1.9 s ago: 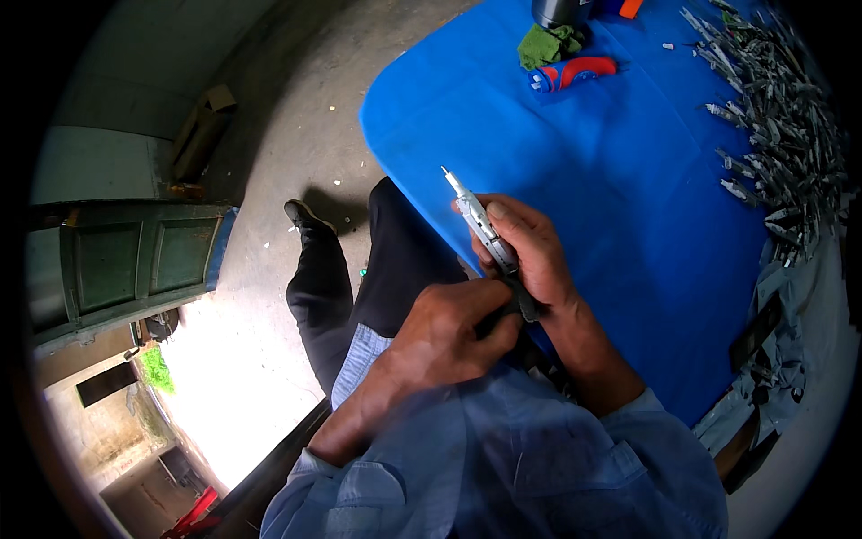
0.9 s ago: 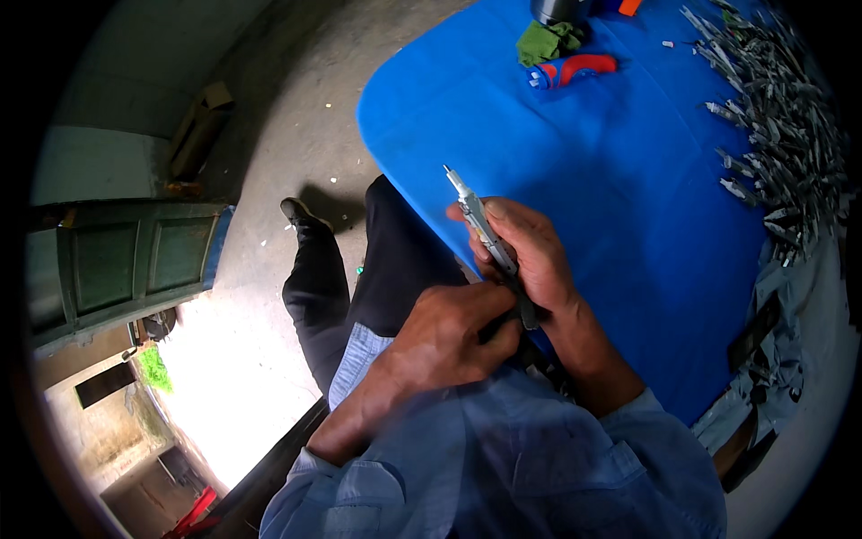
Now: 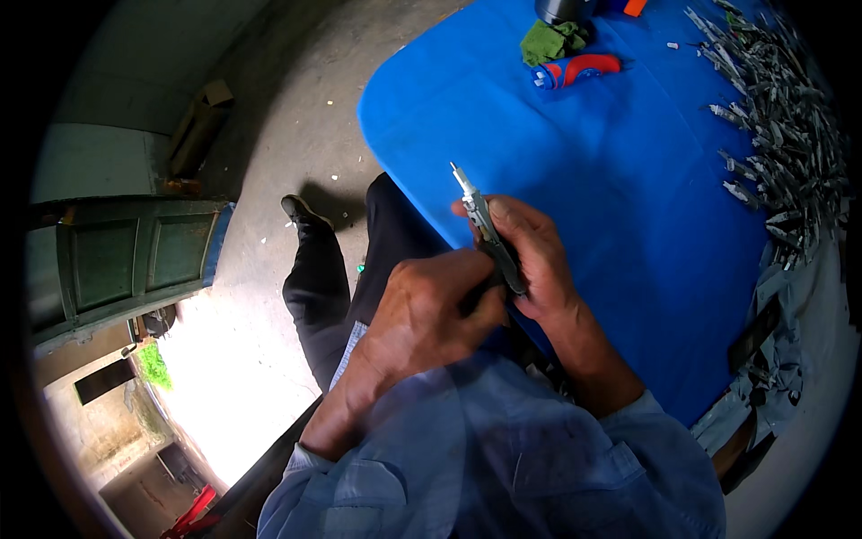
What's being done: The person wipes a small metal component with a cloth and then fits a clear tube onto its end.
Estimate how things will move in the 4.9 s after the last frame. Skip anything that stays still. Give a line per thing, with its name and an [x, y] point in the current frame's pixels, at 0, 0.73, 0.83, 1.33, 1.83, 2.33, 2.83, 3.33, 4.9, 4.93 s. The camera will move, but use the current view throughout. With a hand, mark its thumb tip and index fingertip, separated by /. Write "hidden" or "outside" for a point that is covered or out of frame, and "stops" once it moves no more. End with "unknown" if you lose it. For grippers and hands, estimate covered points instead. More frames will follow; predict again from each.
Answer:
slender silver metal component: [485, 225] [485, 231] [485, 233] [483, 232] [486, 233] [496, 245] [454, 308] [424, 306] [459, 325] [460, 325]
dark grey cloth: [501, 267] [454, 213] [465, 225] [516, 307] [480, 249] [472, 309] [437, 343] [377, 335] [438, 402] [434, 399]
left hand: [492, 296]/[484, 288] [448, 239]/[439, 240] [460, 250]/[450, 251] [506, 329]/[492, 325] [469, 264]/[461, 262] [454, 336]/[449, 325] [420, 360]/[415, 349] [371, 352]/[364, 343] [420, 408]/[419, 402] [415, 405]/[413, 399]
right hand: [496, 202]/[459, 210] [491, 206]/[459, 204] [492, 207]/[460, 205] [490, 203]/[457, 202] [495, 199]/[458, 201] [497, 218]/[473, 211] [456, 275]/[434, 265] [426, 272]/[402, 267] [462, 295]/[435, 277] [462, 293]/[436, 276]

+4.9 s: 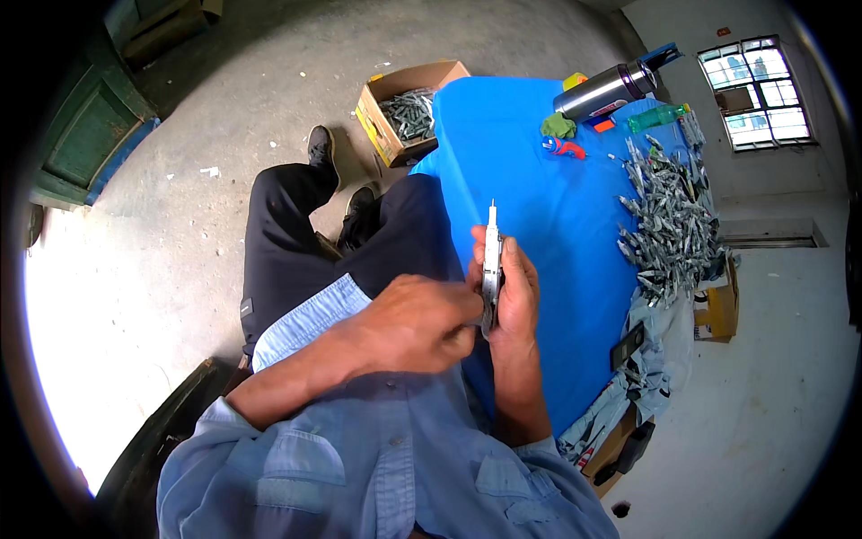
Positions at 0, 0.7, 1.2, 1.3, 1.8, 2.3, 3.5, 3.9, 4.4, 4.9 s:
dark grey cloth: [488, 313] [485, 319] [474, 246] [478, 257] [481, 298] [479, 277] [482, 313] [476, 254] [481, 315] [480, 281]
left hand: [460, 325]/[458, 319] [468, 334]/[463, 328] [454, 262]/[449, 254] [456, 276]/[450, 269] [453, 312]/[453, 303] [458, 295]/[451, 290] [458, 329]/[456, 323] [455, 268]/[451, 261] [460, 330]/[457, 323] [462, 292]/[457, 287]

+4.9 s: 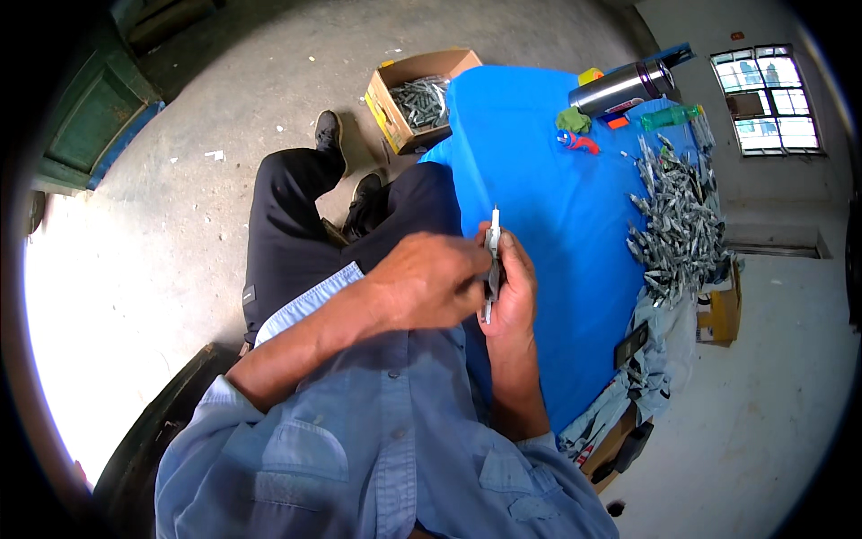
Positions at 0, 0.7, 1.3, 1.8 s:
slender silver metal component: [493, 264] [581, 229] [578, 241] [574, 250]
dark grey cloth: [492, 275] [387, 227] [344, 205] [320, 201]
left hand: [473, 286]/[468, 280] [388, 216]/[381, 216] [345, 187]/[344, 194] [310, 179]/[314, 187]
right hand: [510, 234]/[486, 223] [599, 230]/[602, 219] [589, 241]/[591, 227] [591, 251]/[585, 241]

